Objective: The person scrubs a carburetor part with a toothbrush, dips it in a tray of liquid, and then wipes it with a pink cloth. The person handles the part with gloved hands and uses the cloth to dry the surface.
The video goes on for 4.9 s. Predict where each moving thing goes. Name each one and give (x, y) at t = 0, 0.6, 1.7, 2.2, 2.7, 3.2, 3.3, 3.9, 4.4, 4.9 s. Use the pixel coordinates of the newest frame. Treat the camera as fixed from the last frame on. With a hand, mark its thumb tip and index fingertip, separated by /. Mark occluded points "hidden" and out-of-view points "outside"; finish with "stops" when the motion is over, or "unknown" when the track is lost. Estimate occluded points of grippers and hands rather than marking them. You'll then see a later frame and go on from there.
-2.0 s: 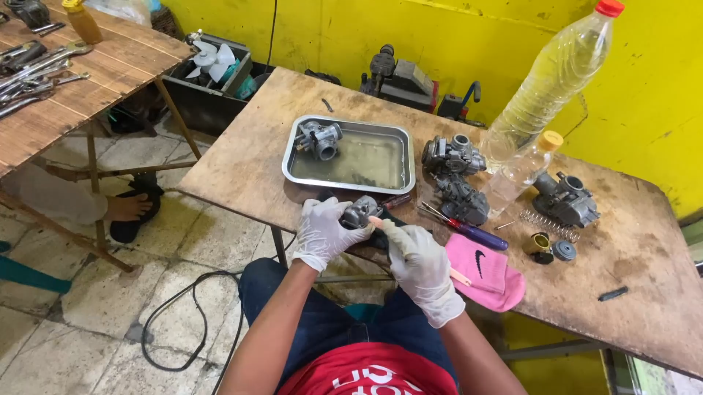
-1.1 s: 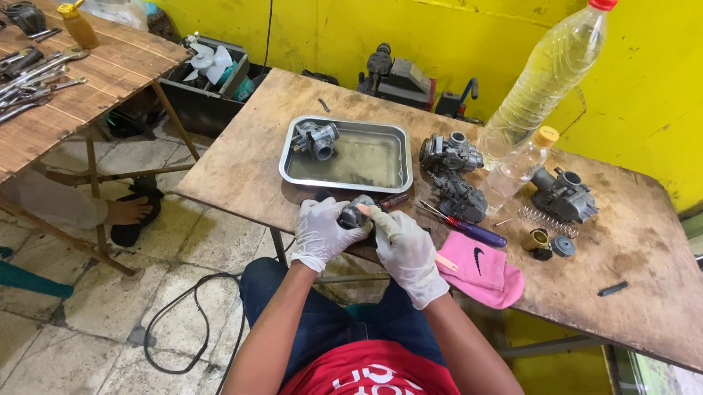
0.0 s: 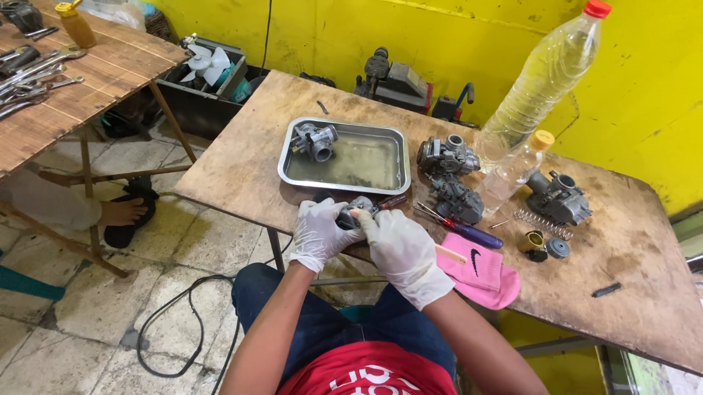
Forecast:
peach toothbrush: (356, 213) (364, 210) (368, 200) (377, 203) (382, 205) (373, 198) (371, 197) (381, 211) stops
left hand: (366, 231)/(347, 217) (370, 235)/(347, 218) (368, 239)/(358, 200) (368, 238)/(357, 202) (373, 235)/(352, 205) stops
right hand: (370, 223)/(363, 218) (388, 223)/(372, 215) (387, 210)/(372, 204) (392, 217)/(377, 203) (395, 224)/(390, 207) (389, 217)/(373, 198) (387, 216)/(369, 197) (397, 229)/(387, 212) stops

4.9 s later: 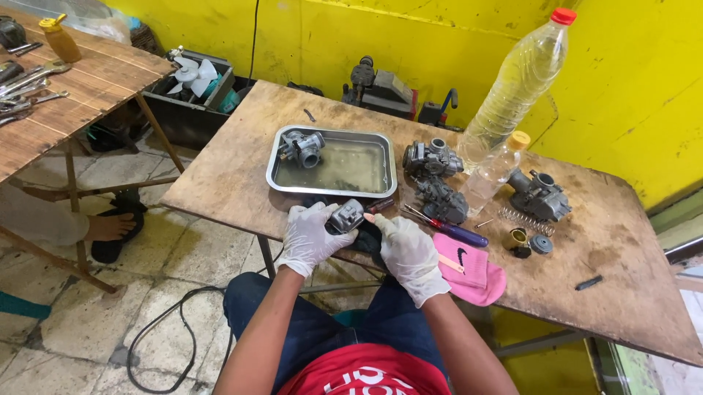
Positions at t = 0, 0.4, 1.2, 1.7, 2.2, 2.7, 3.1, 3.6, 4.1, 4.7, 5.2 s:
peach toothbrush: (369, 217) (367, 209) (362, 172) (367, 178) (340, 206) (359, 197) (359, 197) (355, 201) (342, 207) (343, 207) (349, 213)
right hand: (387, 230)/(372, 219) (380, 228)/(367, 210) (376, 189)/(359, 175) (378, 183)/(370, 183) (366, 214)/(347, 215) (375, 206)/(363, 201) (373, 209)/(362, 201) (371, 211)/(353, 203) (365, 218)/(344, 209) (360, 213)/(343, 204) (365, 222)/(350, 213)

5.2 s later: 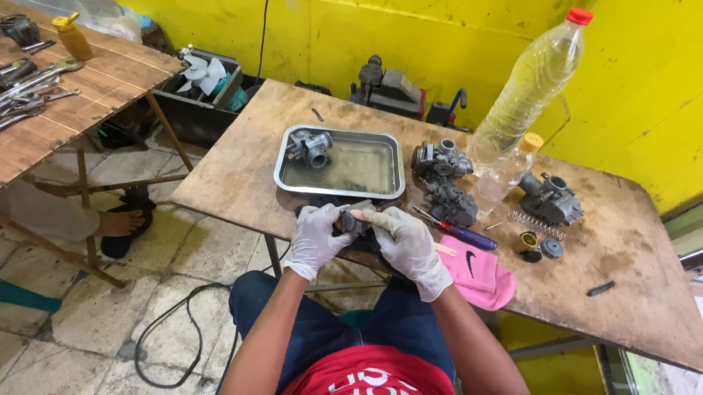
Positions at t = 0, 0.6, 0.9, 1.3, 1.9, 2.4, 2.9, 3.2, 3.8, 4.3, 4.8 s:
peach toothbrush: (357, 214) (371, 200) (367, 201) (355, 214) (355, 225) (358, 216) (362, 214) (355, 227) (349, 231) (343, 236) (345, 220)
left hand: (357, 236)/(351, 214) (358, 237)/(347, 225) (359, 239)/(349, 223) (359, 240)/(345, 223) (358, 233)/(344, 221) (359, 236)/(346, 213) (362, 235)/(343, 229) (362, 238)/(344, 227) (359, 239)/(340, 226) (367, 238)/(351, 223) (366, 248)/(349, 231)
right hand: (374, 224)/(358, 214) (386, 211)/(374, 200) (379, 214)/(364, 204) (374, 226)/(358, 216) (373, 233)/(363, 228) (373, 226)/(363, 216) (381, 225)/(369, 214) (370, 230)/(366, 232) (367, 241)/(360, 234) (361, 241)/(361, 241) (365, 228)/(359, 225)

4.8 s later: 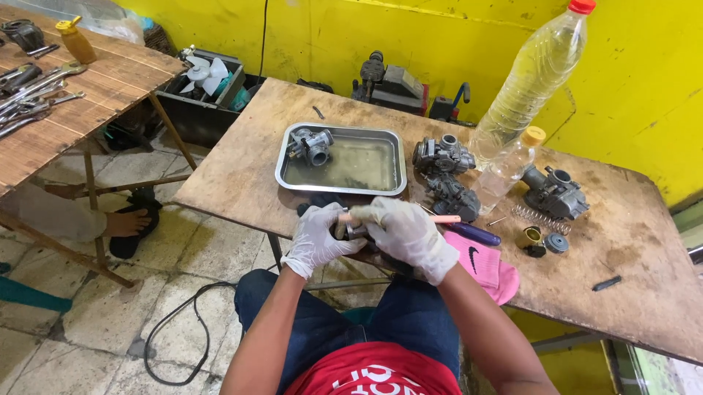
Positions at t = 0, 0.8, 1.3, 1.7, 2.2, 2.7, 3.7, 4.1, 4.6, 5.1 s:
small metal carburetor bowl: (350, 228) (348, 223) (353, 214) (357, 223) (366, 218) (369, 217) (376, 220) (379, 221) stops
peach toothbrush: (345, 217) (351, 220) (358, 216) (360, 212) (365, 216) (373, 218) (374, 227) (377, 228) (383, 225) (385, 224)
left hand: (367, 245)/(350, 228) (371, 241)/(346, 227) (374, 235)/(362, 198) (368, 249)/(356, 186) (366, 245)/(356, 188) (372, 247)/(366, 202) (368, 241)/(368, 211) (367, 241)/(367, 212) (368, 243)/(368, 204) (367, 241)/(368, 202)
right hand: (365, 225)/(359, 221) (369, 225)/(362, 224) (375, 224)/(369, 223) (378, 218)/(371, 213) (378, 225)/(370, 215) (392, 233)/(376, 217) (390, 235)/(381, 232) (399, 236)/(385, 233) (403, 234)/(391, 231) (402, 230)/(395, 230)

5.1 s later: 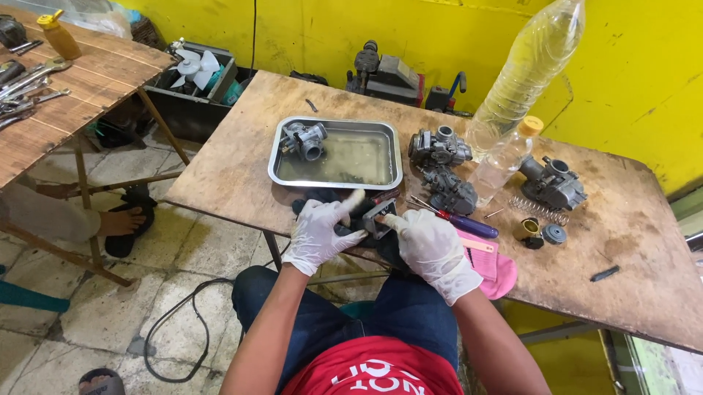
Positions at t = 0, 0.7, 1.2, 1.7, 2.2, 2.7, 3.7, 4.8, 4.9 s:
peach toothbrush: (381, 218) (362, 232) (367, 228) (371, 224) (373, 222) (370, 213) (365, 197) (388, 202) (386, 205)
left hand: (363, 236)/(363, 197) (370, 254)/(368, 199) (372, 253)/(367, 201) stops
right hand: (397, 225)/(391, 225) (381, 243)/(372, 238) (383, 234)/(382, 234) (383, 235)/(378, 233) (390, 227)/(387, 228) (383, 214)/(378, 216) (387, 213)/(373, 196) (407, 218)/(398, 206) (407, 220)/(397, 210)

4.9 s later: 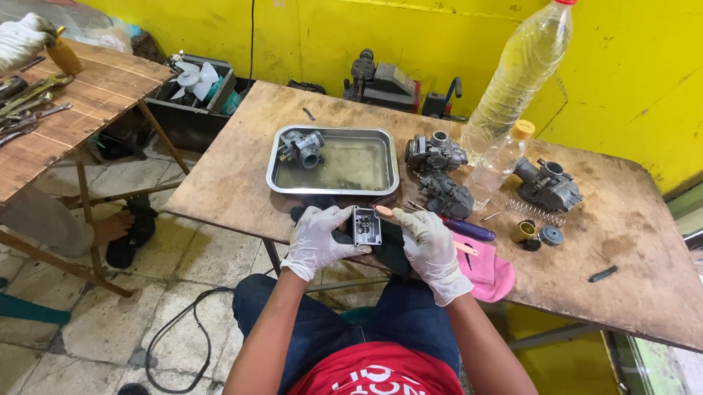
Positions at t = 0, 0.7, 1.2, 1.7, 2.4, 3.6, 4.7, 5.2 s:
peach toothbrush: (383, 211) (388, 214) (387, 212) (385, 216) (384, 215) (388, 242) (359, 249) (363, 215)
right hand: (405, 225)/(395, 215) (409, 229)/(400, 222) (408, 227)/(398, 217) (406, 230)/(398, 222) (406, 229)/(395, 218) (412, 247)/(401, 242) (384, 252)/(373, 248) (385, 221)/(368, 214)

